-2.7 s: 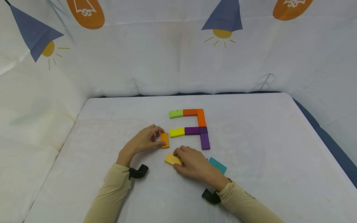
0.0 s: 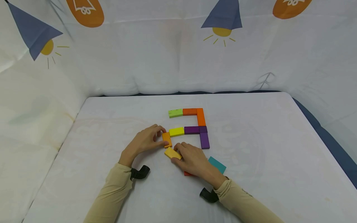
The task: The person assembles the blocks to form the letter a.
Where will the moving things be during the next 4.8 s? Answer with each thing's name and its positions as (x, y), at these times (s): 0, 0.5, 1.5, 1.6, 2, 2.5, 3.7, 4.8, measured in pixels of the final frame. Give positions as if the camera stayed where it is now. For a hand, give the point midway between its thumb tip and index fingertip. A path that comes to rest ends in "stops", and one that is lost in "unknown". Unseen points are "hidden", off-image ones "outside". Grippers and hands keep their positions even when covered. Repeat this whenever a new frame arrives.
red rectangular block: (189, 173) (189, 173) (189, 173) (189, 173) (193, 169) (193, 169) (192, 167) (191, 159)
left hand: (166, 140) (166, 140) (176, 157) (177, 159) stops
right hand: (173, 158) (173, 157) (185, 166) (187, 167) (191, 172) (193, 175) (192, 170) (190, 163)

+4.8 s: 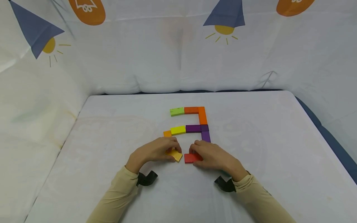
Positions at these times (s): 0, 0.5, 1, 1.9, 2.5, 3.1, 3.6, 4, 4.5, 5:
left hand: (178, 160) (177, 158) (176, 159) (176, 159) (175, 159) (175, 158) (176, 158) (182, 154) (189, 156) (190, 156)
right hand: (192, 162) (192, 159) (190, 158) (190, 158) (189, 158) (189, 158) (189, 157) (197, 156) (205, 162) (208, 164)

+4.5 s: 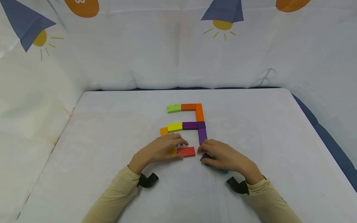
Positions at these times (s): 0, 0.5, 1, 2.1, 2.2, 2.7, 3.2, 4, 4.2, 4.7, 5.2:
small purple square block: (205, 158) (206, 158) (205, 159) (205, 154) (205, 153) (204, 152) (202, 151) (201, 148) stops
right hand: (201, 160) (204, 162) (207, 161) (208, 156) (208, 156) (208, 157) (207, 156) stops

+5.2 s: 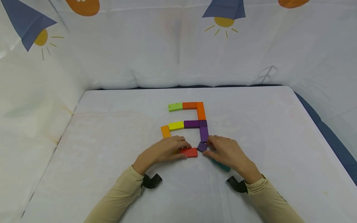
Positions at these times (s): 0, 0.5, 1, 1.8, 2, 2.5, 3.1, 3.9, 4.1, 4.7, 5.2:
left hand: (189, 155) (189, 157) (189, 156) (166, 150) (168, 150) (172, 154) (172, 155) (174, 154) stops
right hand: (207, 153) (207, 152) (207, 152) (199, 154) (197, 155) (191, 157) stops

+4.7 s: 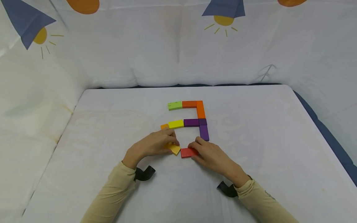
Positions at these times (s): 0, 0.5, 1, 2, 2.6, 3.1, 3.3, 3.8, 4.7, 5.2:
right hand: (192, 156) (192, 156) (192, 156) (192, 156) (192, 156) (192, 156) (192, 156) (192, 156) (205, 150) (218, 155)

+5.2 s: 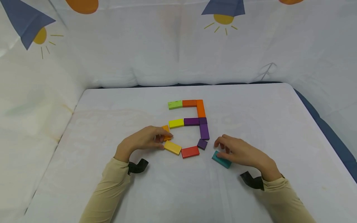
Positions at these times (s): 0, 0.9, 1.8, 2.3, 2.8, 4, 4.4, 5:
teal rectangular block: (222, 160) (221, 159) (221, 159) (221, 157) (220, 152) (215, 149) (214, 149) hidden
left hand: (168, 145) (164, 131) (164, 131) (170, 127) stops

